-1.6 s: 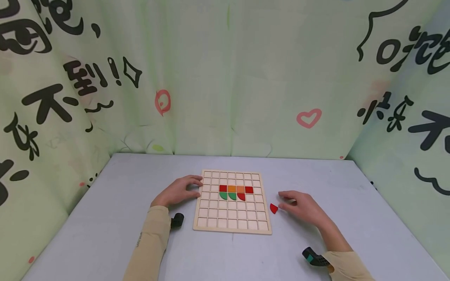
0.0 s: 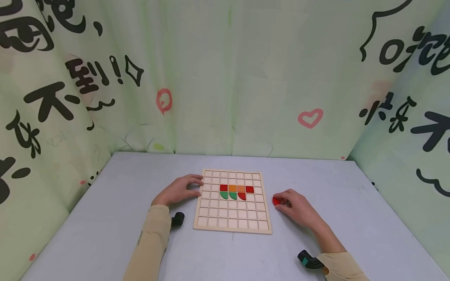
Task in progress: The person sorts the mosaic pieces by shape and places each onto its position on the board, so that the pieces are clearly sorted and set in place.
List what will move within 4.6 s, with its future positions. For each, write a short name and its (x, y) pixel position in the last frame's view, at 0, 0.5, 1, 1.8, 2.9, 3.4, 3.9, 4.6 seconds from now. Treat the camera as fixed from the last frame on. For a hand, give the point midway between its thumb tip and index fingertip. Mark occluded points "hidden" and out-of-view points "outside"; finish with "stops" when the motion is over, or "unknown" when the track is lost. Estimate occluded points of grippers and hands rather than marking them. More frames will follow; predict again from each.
red quarter-circle mosaic piece: (276, 201) (273, 195) (261, 190) (251, 197) (250, 197) (250, 196) (251, 196) hidden
right hand: (280, 201) (277, 194) (267, 189) (256, 195) stops

